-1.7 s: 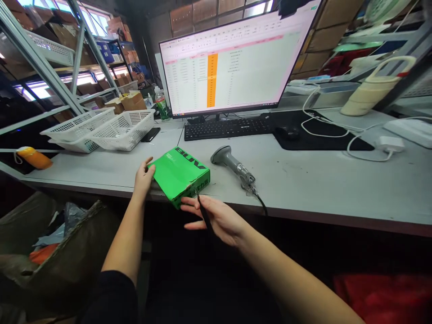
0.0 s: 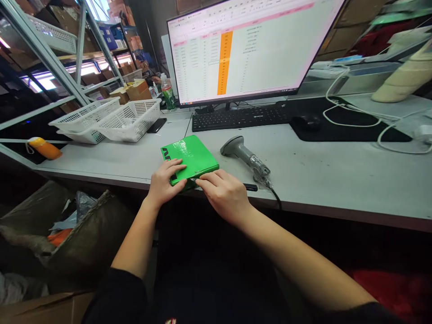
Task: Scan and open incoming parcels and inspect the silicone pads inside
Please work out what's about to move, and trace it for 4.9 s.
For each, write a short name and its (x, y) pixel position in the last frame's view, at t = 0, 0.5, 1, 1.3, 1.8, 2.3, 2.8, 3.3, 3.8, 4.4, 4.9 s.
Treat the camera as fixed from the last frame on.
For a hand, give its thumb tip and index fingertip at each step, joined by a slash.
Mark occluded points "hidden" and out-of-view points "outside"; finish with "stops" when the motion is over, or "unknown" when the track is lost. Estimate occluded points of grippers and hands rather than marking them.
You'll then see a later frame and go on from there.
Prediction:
green cardboard box: (190, 159) (189, 159) (190, 161) (190, 159) (189, 159) (191, 164) (192, 166) (181, 165) (182, 163) (184, 165) (188, 168)
black craft knife: (226, 184) (227, 185) (253, 177) (234, 186) (242, 175) (238, 175) (232, 181) (218, 151) (203, 154) (204, 154) (241, 150)
left hand: (185, 178)/(186, 167) (186, 177)/(186, 166) (186, 176)/(187, 166) (186, 175)/(186, 166) (187, 175)/(187, 166) (173, 162)/(177, 157) (174, 180)/(174, 178) (189, 183)/(187, 172) stops
right hand: (201, 182)/(197, 181) (201, 180)/(197, 181) (218, 171)/(214, 172) (203, 181)/(200, 182) (210, 173)/(206, 173) (230, 170)/(224, 169) (224, 165)/(220, 168) (188, 162)/(186, 164) (177, 164)/(180, 167) (177, 164)/(179, 167) (213, 156)/(215, 161)

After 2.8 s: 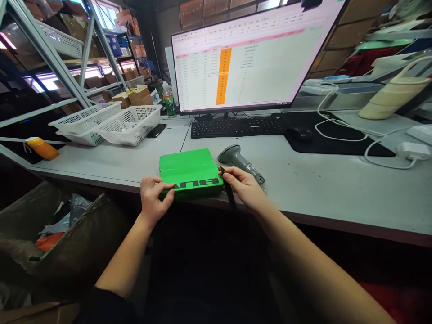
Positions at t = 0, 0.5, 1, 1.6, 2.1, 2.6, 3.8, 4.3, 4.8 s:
green cardboard box: (190, 173) (182, 170) (184, 169) (185, 170) (189, 173) (192, 175) (187, 170) (188, 172) (182, 172)
black craft knife: (228, 189) (218, 159) (206, 160) (206, 160) (243, 157) hidden (313, 178) stops
left hand: (172, 186)/(172, 184) (186, 189)/(185, 178) (186, 189)/(184, 179) (185, 188)/(183, 180) (186, 190)/(183, 179) (184, 168)/(184, 154) unknown
right hand: (221, 173)/(217, 175) (186, 169)/(184, 170) (176, 170)/(178, 173) (176, 170)/(178, 173) (211, 164)/(213, 169) (276, 159)/(274, 155) (209, 181)/(205, 165) (214, 209)/(208, 193) (199, 179)/(195, 179)

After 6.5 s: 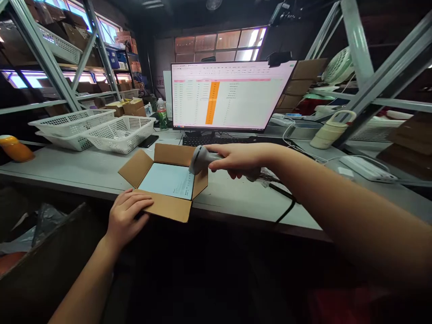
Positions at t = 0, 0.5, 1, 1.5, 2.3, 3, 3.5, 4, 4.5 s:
green cardboard box: (167, 183) (168, 180) (162, 180) (143, 159) (168, 158) (5, 141) (90, 169) (86, 167) (86, 167)
grey barcode scanner: (219, 162) (240, 161) (247, 175) stops
pale blue and white product box: (168, 181) (168, 181) (168, 181) hidden hidden (171, 168) (169, 168) (173, 165) (180, 171)
left hand: (146, 207)/(152, 203) (141, 203)/(110, 184) (153, 204)/(140, 189) (132, 178)/(140, 163) (136, 171)/(140, 167) (61, 142)/(46, 128) (114, 162)/(111, 151) (157, 165)/(153, 161) (167, 179)/(163, 171)
right hand: (210, 168)/(199, 153) (232, 162)/(228, 154) (211, 172)/(198, 167) (205, 145)/(208, 140) (202, 166)/(201, 162) (190, 164)/(191, 154) (190, 163)/(195, 156) (188, 165)/(191, 156) (203, 161)/(198, 154)

